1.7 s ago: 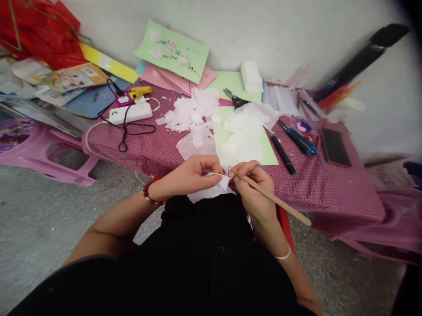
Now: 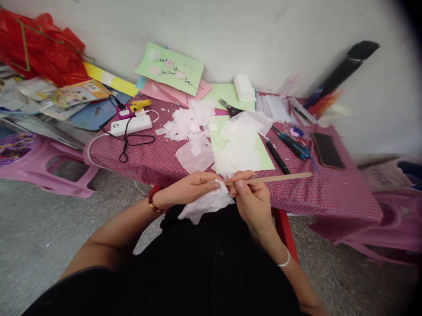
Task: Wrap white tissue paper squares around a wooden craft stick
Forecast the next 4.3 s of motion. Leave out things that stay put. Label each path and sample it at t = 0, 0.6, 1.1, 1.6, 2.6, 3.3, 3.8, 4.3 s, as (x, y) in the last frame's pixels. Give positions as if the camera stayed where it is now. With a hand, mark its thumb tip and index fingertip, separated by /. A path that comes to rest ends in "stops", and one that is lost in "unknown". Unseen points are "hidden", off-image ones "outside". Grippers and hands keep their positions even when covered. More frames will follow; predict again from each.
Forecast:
white tissue paper sheet: (208, 202) (206, 202) (194, 210) (196, 207) (202, 206) (204, 207) stops
wooden craft stick: (269, 179) (270, 180) (262, 178) (262, 179) (278, 181) (266, 178) stops
left hand: (222, 185)/(225, 192) (223, 188)/(221, 196) (218, 196)/(213, 202) (220, 196)/(223, 199) (225, 195)/(227, 198) (223, 193)/(221, 202) stops
right hand: (237, 181)/(231, 182) (237, 181)/(232, 182) (226, 185)/(220, 188) (227, 195)/(223, 201) (239, 186)/(231, 189) (236, 186)/(228, 189) (236, 186)/(229, 189) (239, 181)/(233, 184)

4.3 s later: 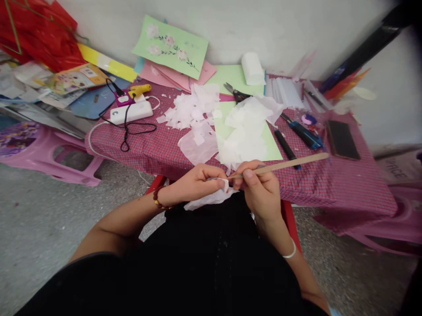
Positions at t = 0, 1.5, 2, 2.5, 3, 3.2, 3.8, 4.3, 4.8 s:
white tissue paper sheet: (210, 198) (205, 194) (213, 177) (211, 161) (209, 187) (207, 185) (202, 197) (198, 197) (214, 184)
wooden craft stick: (278, 166) (277, 154) (285, 158) (290, 148) (275, 158) (265, 165) (297, 187) (312, 174) (282, 168)
left hand: (229, 183)/(225, 193) (222, 179)/(221, 187) (204, 170)/(207, 169) (206, 150)/(201, 150) (211, 161)/(209, 168) (211, 164)/(216, 168) (216, 174)/(213, 176) (212, 175)/(213, 179) (222, 165)/(212, 157)
right hand: (246, 171)/(239, 174) (241, 170)/(234, 173) (239, 166)/(241, 172) (242, 155)/(238, 157) (213, 171)/(226, 177) (211, 177)/(226, 182) (226, 169)/(225, 175) (237, 164)/(234, 170) (219, 172)/(224, 178)

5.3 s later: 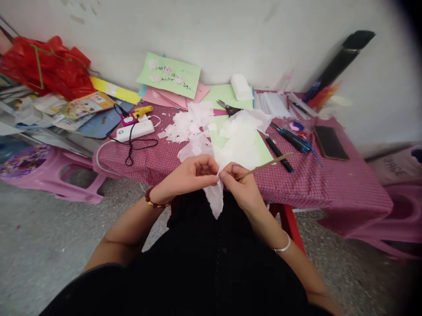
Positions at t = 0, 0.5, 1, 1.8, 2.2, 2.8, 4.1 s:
white tissue paper sheet: (215, 195) (219, 192) (217, 197) (219, 200) (220, 197) (222, 196) (207, 203)
wooden craft stick: (263, 167) (275, 173) (265, 174) (270, 169) (266, 167) (267, 164) (274, 173)
right hand: (219, 172)/(224, 181) (223, 174)/(225, 176) (218, 179)/(223, 183) (220, 176)/(223, 183) (220, 175)/(224, 182) (222, 173)/(226, 177) (224, 180)/(227, 186)

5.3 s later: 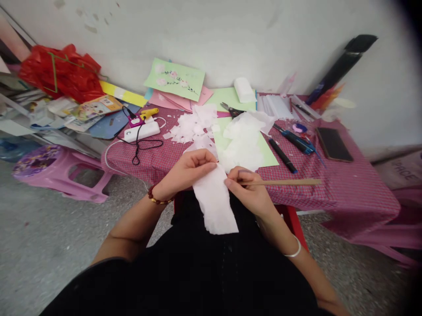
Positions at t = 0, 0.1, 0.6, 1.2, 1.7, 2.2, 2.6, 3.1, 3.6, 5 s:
white tissue paper sheet: (214, 196) (215, 198) (205, 190) (224, 167) (225, 187) (224, 190) (214, 164) stops
wooden craft stick: (280, 183) (274, 179) (283, 185) (284, 194) (277, 193) (267, 195) (257, 180) (253, 172) (254, 175) (250, 172)
left hand: (219, 166)/(216, 170) (219, 166)/(216, 171) (206, 168)/(204, 168) (221, 172)/(228, 154) (228, 183)/(226, 185) (226, 185)/(224, 186) (217, 181)/(217, 183) (215, 185)/(215, 186) (218, 187)/(217, 190) (214, 189)/(213, 193)
right hand: (225, 180)/(232, 189) (224, 179)/(230, 186) (226, 174)/(232, 179) (228, 176)/(234, 182) (226, 188)/(230, 192) (226, 188)/(230, 193) (219, 184)/(222, 189) (217, 184)/(223, 190) (219, 186)/(223, 192) (217, 185)/(221, 187)

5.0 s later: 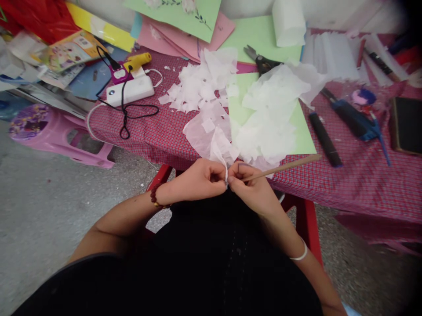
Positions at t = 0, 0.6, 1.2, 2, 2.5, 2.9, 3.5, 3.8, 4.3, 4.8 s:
white tissue paper sheet: (222, 153) (220, 152) (223, 150) (220, 150) (220, 151) (221, 154) (230, 192) (229, 199) (212, 211) (227, 175)
wooden craft stick: (280, 169) (272, 168) (281, 166) (280, 165) (277, 167) (279, 166) (295, 184) (332, 197) (334, 219) (329, 183)
left hand: (222, 185)/(220, 189) (221, 182)/(218, 187) (223, 179)/(223, 185) (220, 178)/(219, 187) (222, 179)/(220, 187) (226, 184)/(224, 187) (229, 177)/(232, 176) (221, 189)/(222, 191) (223, 188)/(223, 187) (222, 186)/(223, 185)
right hand: (227, 180)/(232, 184) (224, 180)/(230, 182) (229, 176)/(232, 180) (228, 176)/(231, 183) (227, 179)/(229, 182) (227, 177)/(231, 182) (225, 183)/(235, 194) (234, 184)/(237, 192) (238, 181)/(237, 190) (240, 177)/(246, 190)

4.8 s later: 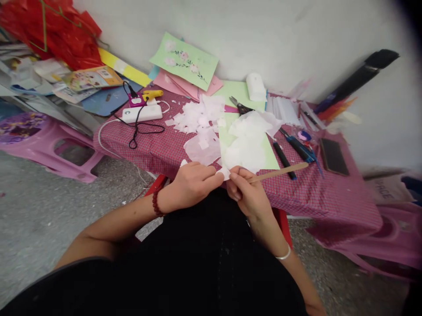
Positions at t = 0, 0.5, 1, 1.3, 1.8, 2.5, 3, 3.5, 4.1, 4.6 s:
white tissue paper sheet: (220, 172) (219, 195) (219, 192) (219, 190) (220, 187) (221, 183) (221, 182) (217, 180) (217, 173) (220, 191)
wooden craft stick: (276, 173) (280, 185) (277, 188) (273, 181) (265, 176) (266, 179) (268, 182) (270, 187) (274, 197) (277, 195)
left hand: (217, 179)/(217, 181) (221, 188)/(217, 195) (225, 185)/(218, 199) (219, 190)/(222, 200) (217, 193)/(221, 205) (219, 197)/(224, 208) (221, 197)/(224, 210) (221, 195)/(225, 206) (222, 189)/(226, 200) (214, 186)/(230, 170)
right hand: (229, 172)/(233, 183) (225, 179)/(228, 189) (223, 182)/(224, 186) (221, 184)/(225, 189) (219, 189)/(224, 191) (221, 193)/(226, 195) (220, 199)/(227, 200) (222, 194)/(225, 193) (221, 193)/(227, 194) (223, 184)/(226, 191)

